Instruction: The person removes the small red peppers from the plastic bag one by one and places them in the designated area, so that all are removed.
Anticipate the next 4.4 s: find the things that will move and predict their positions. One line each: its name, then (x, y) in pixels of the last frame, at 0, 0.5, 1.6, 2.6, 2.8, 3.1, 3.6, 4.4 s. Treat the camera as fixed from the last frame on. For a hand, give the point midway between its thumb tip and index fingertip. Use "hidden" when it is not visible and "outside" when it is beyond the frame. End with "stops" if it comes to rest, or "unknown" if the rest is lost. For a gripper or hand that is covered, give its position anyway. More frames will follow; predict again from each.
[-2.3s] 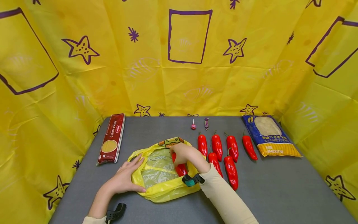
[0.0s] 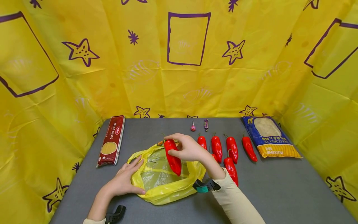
small red pepper: (173, 157) (185, 156) (219, 157) (248, 169) (250, 172) stops
left hand: (143, 177) (143, 177) (143, 176) (143, 176) (143, 175) (143, 176) (143, 176) (140, 169)
right hand: (165, 147) (177, 145) (216, 146) (246, 157) (247, 160) (246, 163) (244, 162) (247, 161)

